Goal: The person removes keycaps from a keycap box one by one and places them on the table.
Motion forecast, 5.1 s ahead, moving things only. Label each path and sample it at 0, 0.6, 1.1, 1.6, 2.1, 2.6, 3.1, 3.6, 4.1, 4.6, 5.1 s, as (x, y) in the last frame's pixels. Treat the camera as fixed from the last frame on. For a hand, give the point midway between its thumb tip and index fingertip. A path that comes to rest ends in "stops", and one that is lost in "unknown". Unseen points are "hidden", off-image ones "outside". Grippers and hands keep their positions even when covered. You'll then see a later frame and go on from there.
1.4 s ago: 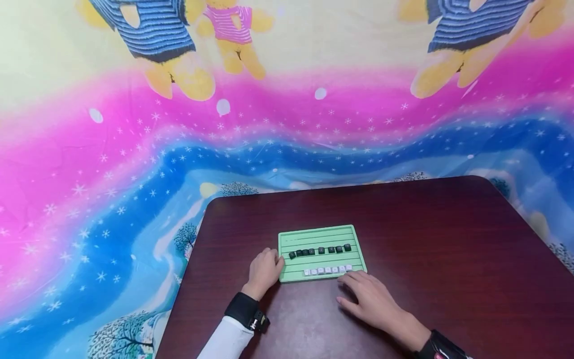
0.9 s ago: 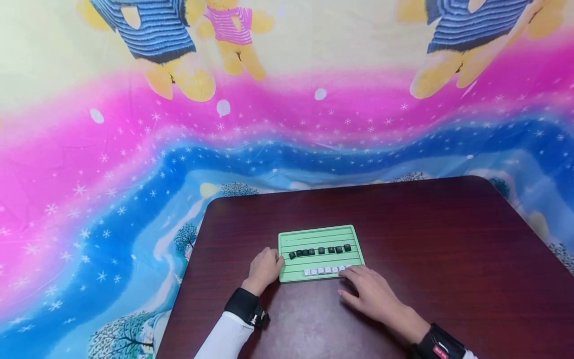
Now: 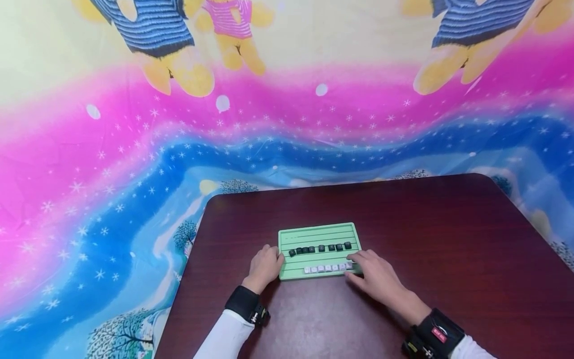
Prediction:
white keycap: (349, 265) (349, 265) (349, 265) (349, 265) (348, 265) (348, 264) (345, 262) (332, 267) (318, 273) (303, 282) (292, 292)
right hand: (349, 267) (351, 267) (351, 269) (351, 268) (351, 267) (351, 266) (346, 261) (333, 268) (319, 273) (303, 285) (293, 294)

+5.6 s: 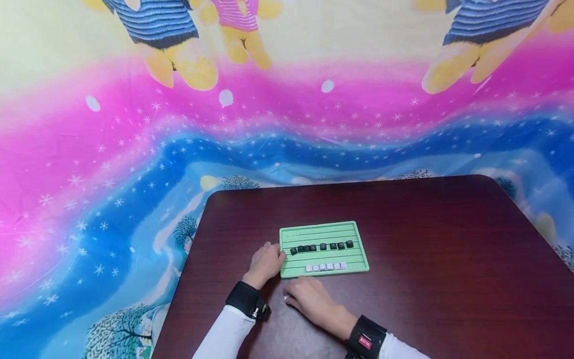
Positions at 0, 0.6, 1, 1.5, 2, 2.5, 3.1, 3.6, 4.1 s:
right hand: (289, 299) (290, 298) (289, 296) (288, 293) (298, 284) (308, 278) (319, 268) (327, 265) (334, 264)

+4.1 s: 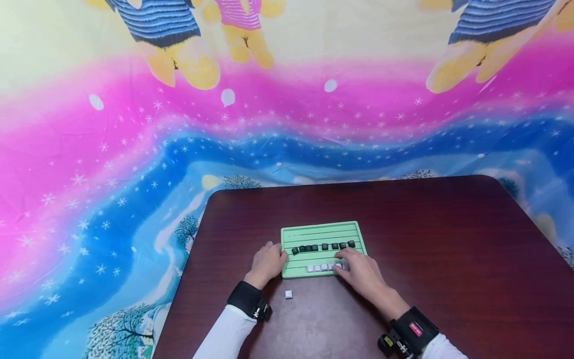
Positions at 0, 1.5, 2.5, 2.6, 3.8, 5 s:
white keycap: hidden (345, 265) (344, 262) (343, 261) (332, 266) (312, 281)
right hand: (336, 264) (346, 267) (345, 262) (343, 262) (332, 269) (311, 284)

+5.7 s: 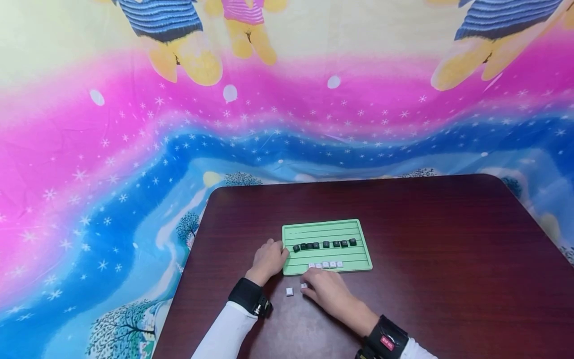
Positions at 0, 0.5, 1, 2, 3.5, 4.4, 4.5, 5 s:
right hand: (304, 288) (299, 293) (298, 294) (298, 296) (304, 284) (316, 275) (316, 274) (321, 271)

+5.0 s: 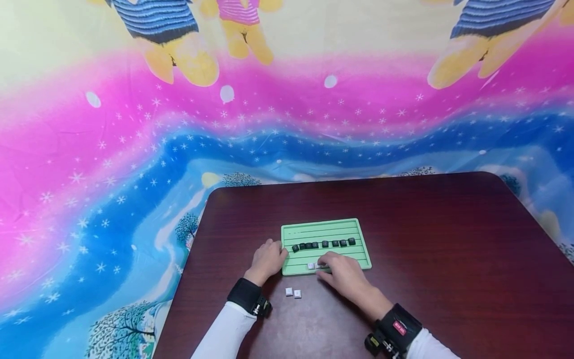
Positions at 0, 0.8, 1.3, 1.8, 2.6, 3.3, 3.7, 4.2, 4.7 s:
right hand: (320, 270) (327, 267) (331, 264) (335, 263) stops

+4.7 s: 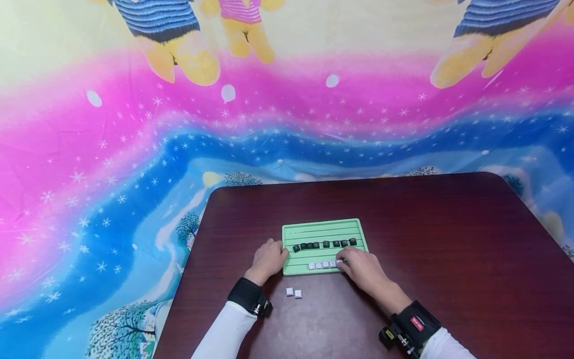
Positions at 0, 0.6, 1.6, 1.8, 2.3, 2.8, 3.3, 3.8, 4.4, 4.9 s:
white keycap: (339, 261) (336, 262) (326, 272) (324, 276) (317, 283) (312, 288) (310, 291) (308, 291) stops
right hand: (340, 263) (337, 264) (326, 275) (324, 278) (317, 285) (313, 291) (311, 295) (309, 296) (306, 296) (309, 288)

